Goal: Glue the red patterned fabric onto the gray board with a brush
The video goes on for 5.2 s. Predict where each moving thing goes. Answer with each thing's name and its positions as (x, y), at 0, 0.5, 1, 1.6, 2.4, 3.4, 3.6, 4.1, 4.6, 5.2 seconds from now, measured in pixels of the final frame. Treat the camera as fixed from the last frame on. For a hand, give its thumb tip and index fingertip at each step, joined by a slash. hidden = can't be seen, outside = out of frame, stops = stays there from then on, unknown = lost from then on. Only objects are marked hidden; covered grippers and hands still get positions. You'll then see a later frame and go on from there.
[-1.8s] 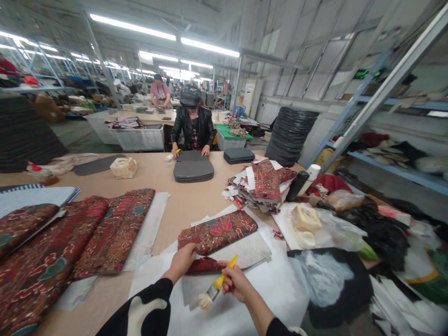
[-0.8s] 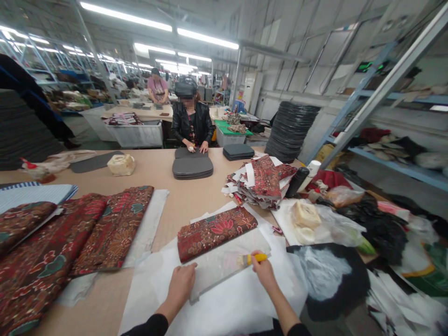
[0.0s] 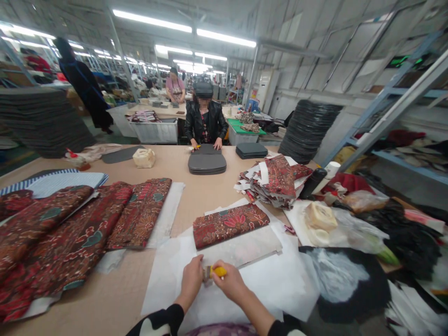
yellow-handled brush: (214, 272) (214, 273) (249, 253) (283, 244) (284, 244) (269, 246) (261, 252) (264, 251) (237, 263) (218, 273)
red patterned fabric piece with gray backing: (238, 251) (238, 251) (238, 251) (238, 251) (246, 247) (233, 225) stops
left hand: (198, 264)/(202, 256) (199, 265)/(202, 258) (203, 273)/(207, 274) (204, 270)/(207, 273) (204, 256)/(208, 255) (196, 231)/(198, 229) (196, 230)/(197, 226) (199, 269)/(205, 259) stops
right hand: (219, 271)/(217, 270) (214, 273)/(213, 274) (250, 252)/(249, 254) (279, 240)/(279, 244) (279, 242)/(278, 244) (275, 239)/(273, 240) (261, 249)/(261, 246) (261, 251)/(259, 250) (234, 261)/(233, 263) (216, 272)/(215, 272)

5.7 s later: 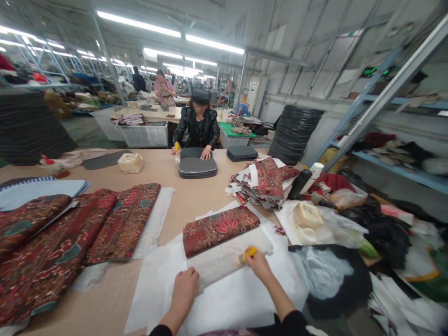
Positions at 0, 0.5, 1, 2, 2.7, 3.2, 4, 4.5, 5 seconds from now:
yellow-handled brush: (247, 256) (264, 245) (259, 249) (250, 260) (251, 241) (231, 266) (237, 260) (203, 279) (205, 281)
red patterned fabric piece with gray backing: (227, 259) (227, 259) (231, 253) (225, 241) (223, 238) (221, 228) stops
left hand: (194, 283)/(198, 279) (196, 279)/(200, 279) (195, 272)/(198, 273) (194, 234)/(196, 233) (191, 231)/(193, 231) (195, 247)/(197, 242) (190, 273)/(194, 265) (188, 274)/(192, 264) (188, 276)/(193, 266)
right hand: (246, 255)/(244, 256) (260, 245)/(259, 247) unknown

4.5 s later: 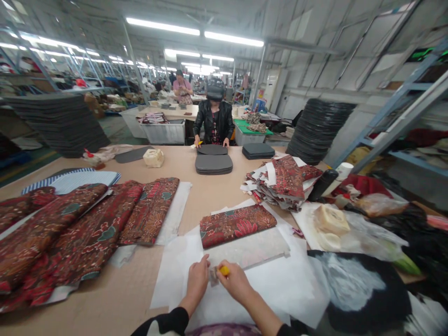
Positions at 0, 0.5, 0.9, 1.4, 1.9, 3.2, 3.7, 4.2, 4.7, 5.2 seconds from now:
yellow-handled brush: (220, 272) (222, 273) (256, 256) (275, 248) (289, 244) (270, 258) (358, 268) (387, 304) (244, 265) (266, 252)
red patterned fabric piece with gray backing: (245, 251) (245, 251) (245, 251) (245, 251) (250, 250) (242, 236) (237, 226) stops
left hand: (205, 265)/(208, 256) (205, 266)/(209, 258) (210, 274)/(214, 272) (212, 270)/(216, 274) (212, 268)/(214, 271) (212, 229)/(213, 228) (205, 230)/(205, 225) unknown
right hand: (222, 273)/(221, 273) (221, 272)/(220, 272) (256, 256)/(254, 257) (273, 248)/(271, 250) (283, 242)/(283, 244) (276, 247)/(277, 252) (347, 259)/(341, 265) (377, 294)/(374, 292) (248, 265)/(245, 265) (267, 252)/(264, 253)

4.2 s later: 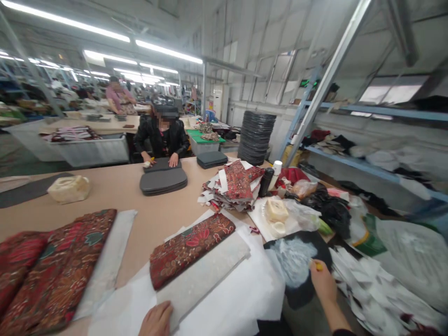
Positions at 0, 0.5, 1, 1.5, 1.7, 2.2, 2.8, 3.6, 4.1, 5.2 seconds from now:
yellow-handled brush: (316, 267) (204, 290) (226, 263) (243, 252) (249, 247) (226, 261) (170, 320) (184, 306) (213, 272) (224, 275)
red patterned fabric piece with gray backing: (205, 276) (205, 276) (205, 276) (205, 276) (205, 276) (205, 276) (205, 276) (205, 276) (205, 276) (194, 266)
right hand: (310, 262)/(309, 261) (208, 288)/(205, 289) (226, 263)/(225, 265) unknown

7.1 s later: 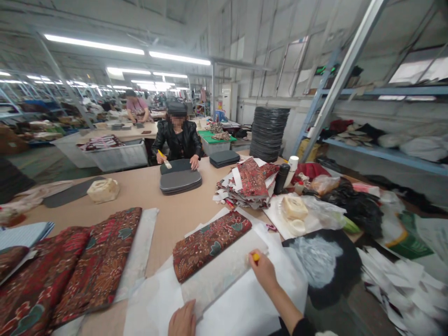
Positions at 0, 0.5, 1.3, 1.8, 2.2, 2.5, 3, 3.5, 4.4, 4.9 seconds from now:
yellow-handled brush: (254, 258) (222, 285) (233, 271) (251, 251) (268, 242) (268, 247) (240, 276) (222, 280) (232, 271) (200, 310)
red patterned fabric piece with gray backing: (222, 272) (222, 272) (222, 272) (222, 272) (222, 272) (222, 272) (215, 268) (214, 240) stops
left hand: (190, 315)/(195, 302) (185, 306)/(187, 293) (190, 314)/(195, 308) (190, 304)/(196, 306) (191, 304)/(197, 305) (191, 302)/(196, 302) (188, 262)/(190, 264) (183, 260)/(186, 254) (186, 299)/(190, 290) (184, 301)/(189, 292)
right hand: (250, 258)/(248, 260) (220, 285)/(218, 286) (238, 266)/(236, 270) (251, 253)/(251, 254) (267, 240)/(268, 241) (264, 243)/(265, 244) (246, 259)/(245, 261) (229, 277)/(227, 274) (228, 273)/(226, 275) (200, 313)/(199, 313)

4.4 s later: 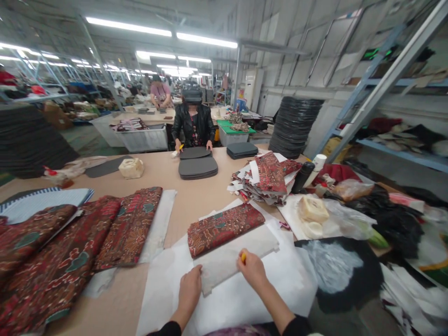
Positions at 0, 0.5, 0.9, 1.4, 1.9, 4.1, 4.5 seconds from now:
yellow-handled brush: (242, 259) (211, 286) (234, 264) (275, 244) hidden (228, 273) (273, 250)
red patterned fabric piece with gray backing: (234, 257) (234, 257) (234, 257) (234, 257) (239, 256) (225, 230) (225, 230)
left hand: (198, 273)/(201, 267) (196, 275)/(200, 268) (201, 282)/(205, 278) (204, 281)/(208, 284) (201, 278)/(206, 278) (204, 295)/(208, 287) (200, 291)/(203, 282)
right hand: (238, 260)/(236, 261) (210, 288)/(209, 288) (229, 267)/(227, 268) (271, 243)/(268, 244) unknown

